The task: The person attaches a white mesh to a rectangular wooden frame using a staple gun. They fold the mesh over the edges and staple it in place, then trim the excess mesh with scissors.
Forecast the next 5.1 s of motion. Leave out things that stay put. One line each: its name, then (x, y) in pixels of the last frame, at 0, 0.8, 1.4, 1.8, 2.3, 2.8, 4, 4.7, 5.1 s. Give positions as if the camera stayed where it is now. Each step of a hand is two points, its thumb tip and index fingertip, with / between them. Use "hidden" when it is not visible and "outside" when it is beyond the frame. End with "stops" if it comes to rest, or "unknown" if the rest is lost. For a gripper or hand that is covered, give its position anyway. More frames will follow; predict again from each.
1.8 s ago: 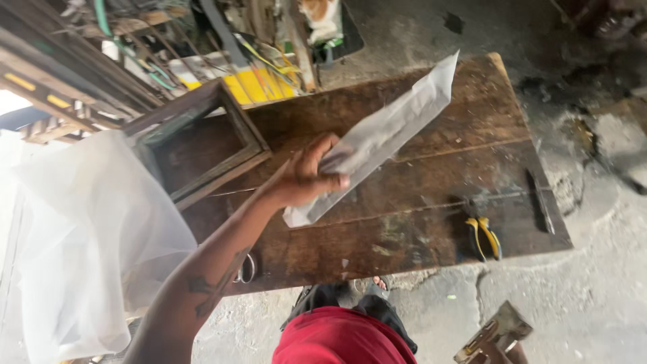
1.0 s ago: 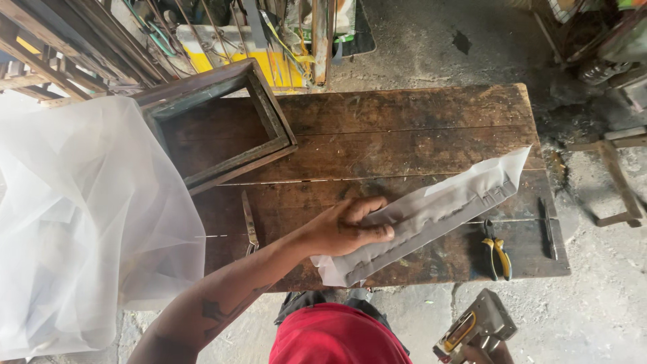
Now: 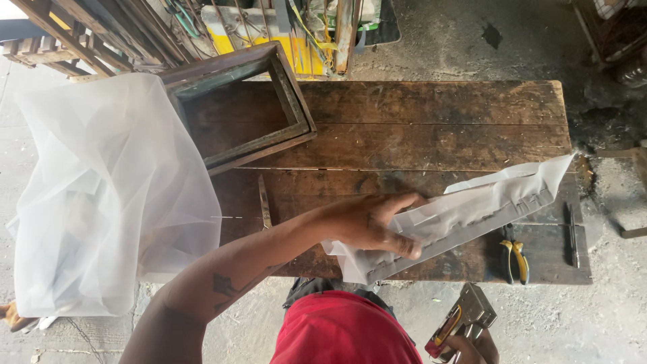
wooden frame covered with white mesh: (450, 222) (486, 194) (491, 188) (480, 186) (483, 176) (446, 174) (369, 226) (375, 218) (424, 192)
red and yellow metal staple gun: (461, 320) (477, 304) (477, 302) (473, 301) (466, 301) (467, 301) hidden hidden hidden
left hand: (412, 262)/(418, 203) (467, 237)/(458, 164) (483, 219)/(466, 173) (467, 200)/(429, 189) (458, 193)/(472, 174) (469, 170)/(448, 134) (226, 227)/(242, 193) (237, 216)/(264, 189) (290, 208)/(297, 178)
right hand: (450, 342)/(455, 322) (466, 321)/(464, 311) (467, 319)/(465, 307) (463, 319)/(461, 307) (457, 314)/(457, 308) (456, 313)/(456, 308) (504, 214)/(466, 205) (516, 247)/(508, 205) (489, 237)/(500, 208)

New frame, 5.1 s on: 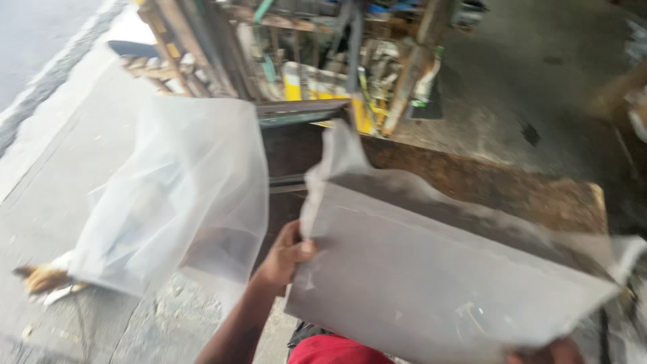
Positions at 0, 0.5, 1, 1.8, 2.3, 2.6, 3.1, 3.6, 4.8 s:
wooden frame covered with white mesh: (440, 268) (466, 281) (410, 270) (384, 260) (381, 260) (386, 260) (383, 260) (388, 260) (381, 262)
left hand: (314, 247)/(325, 222) (328, 274)/(343, 232) (325, 275)/(327, 248) (309, 276)/(307, 246) (487, 278)/(492, 241) (485, 269)/(480, 252) (486, 261)/(472, 252) (482, 270)/(476, 249) (463, 260)/(469, 256)
right hand: (501, 335)/(517, 308) (499, 314)/(513, 291) (486, 308)/(496, 277) (459, 281)/(456, 260) (461, 288)/(464, 256) (500, 290)/(519, 233) (481, 271)/(474, 251) (483, 264)/(482, 248) (485, 261)/(485, 256)

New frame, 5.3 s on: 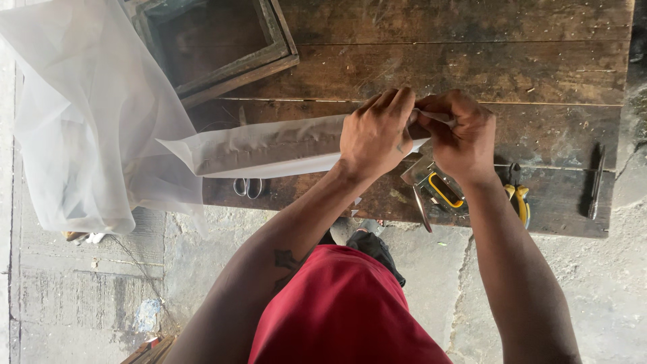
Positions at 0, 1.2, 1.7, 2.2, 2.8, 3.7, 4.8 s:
wooden frame covered with white mesh: (298, 148) (292, 146) (336, 152) (338, 151) (347, 154) (348, 151) (346, 157)
left hand: (404, 122)/(401, 111) (435, 141)/(410, 119) (436, 142)/(417, 131) (436, 135)/(423, 132) (441, 134)/(406, 129) (443, 129)/(406, 121) (440, 152)/(418, 130)
right hand: (423, 111)/(425, 111) (425, 111)/(429, 114) (427, 114)/(427, 118) (446, 104)/(446, 96) (418, 189)/(420, 177) (410, 203)/(422, 192) (427, 142)/(430, 130)

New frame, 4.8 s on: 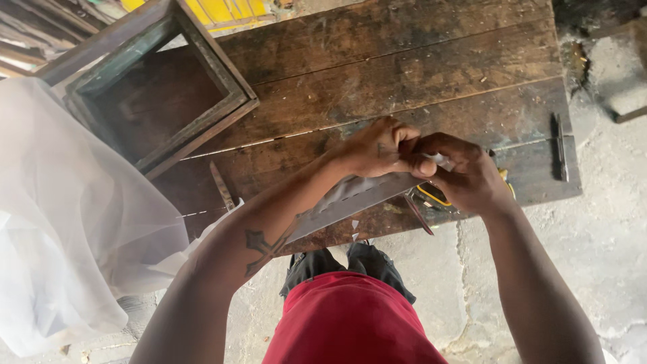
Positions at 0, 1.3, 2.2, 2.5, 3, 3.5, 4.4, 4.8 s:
wooden frame covered with white mesh: (339, 202) (338, 203) (341, 207) (340, 208) (346, 208) (352, 208) (360, 211) (360, 210)
red and yellow metal staple gun: (429, 197) (429, 197) (429, 197) (429, 197) (434, 205) (473, 237) (455, 220) (451, 230)
left hand: (430, 178)/(400, 157) (431, 178)/(405, 168) (431, 168)/(404, 170) (431, 170)/(399, 171) (435, 169)/(414, 171) (438, 165)/(433, 168) (447, 165)/(433, 173) (451, 168)/(440, 165)
right hand: (415, 171)/(414, 159) (428, 153)/(423, 155) (420, 199)/(430, 186) (404, 213)/(427, 183) (406, 205)/(418, 173) (456, 255)/(484, 283) (449, 229)/(461, 247) (445, 242)/(452, 247)

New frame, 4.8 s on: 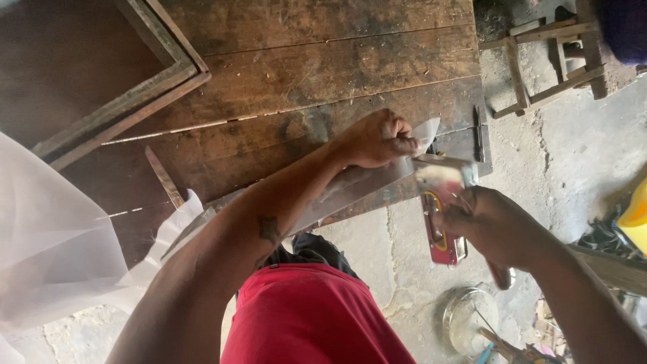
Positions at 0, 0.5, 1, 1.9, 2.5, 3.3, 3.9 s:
wooden frame covered with white mesh: (334, 194) (333, 197) (331, 195) (363, 171) (350, 151) (340, 170) (355, 169)
red and yellow metal staple gun: (445, 205) (431, 204) (434, 220) (405, 189) (398, 188) stops
left hand: (421, 151)/(409, 148) (420, 148)/(408, 155) (419, 147)/(395, 156) (389, 202)/(366, 135) (239, 248)/(212, 162) (182, 195)/(164, 156) (271, 210)/(244, 184)
right hand: (433, 217)/(436, 221) (414, 217)/(438, 234) (429, 233)/(433, 251) (374, 194)/(397, 172) (385, 182)/(391, 151) (415, 219)/(422, 172) (390, 181)/(386, 134)

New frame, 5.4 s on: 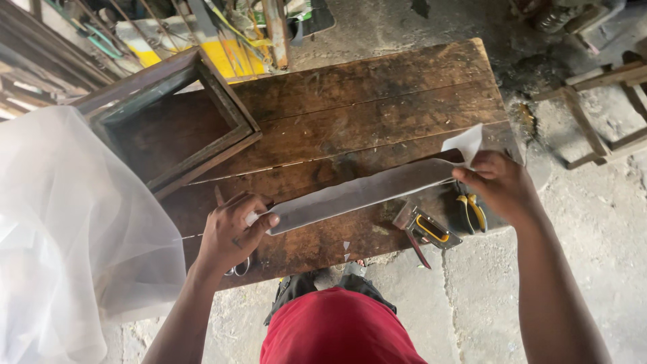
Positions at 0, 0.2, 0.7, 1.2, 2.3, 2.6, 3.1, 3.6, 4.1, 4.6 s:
wooden frame covered with white mesh: (364, 192) (364, 192) (338, 201) (340, 203) (339, 201) (342, 200) (342, 199) (340, 203) (337, 201) (334, 204)
left hand: (279, 217)/(263, 217) (279, 217)/(264, 216) (416, 202)/(414, 172) (457, 165)/(476, 142) (451, 156)/(455, 159) (446, 159)/(446, 165) (469, 160)/(436, 147) (454, 172)/(411, 178) (450, 172)/(410, 179) (449, 172)/(414, 181)
right hand: (455, 173)/(473, 159) (456, 166)/(467, 171) (462, 150)/(465, 151) (482, 160)/(475, 152) (461, 166)/(464, 162) (459, 170)/(461, 164) (438, 195)/(457, 170) (441, 201)/(458, 175) (456, 216)/(471, 191) (406, 251)/(428, 217)

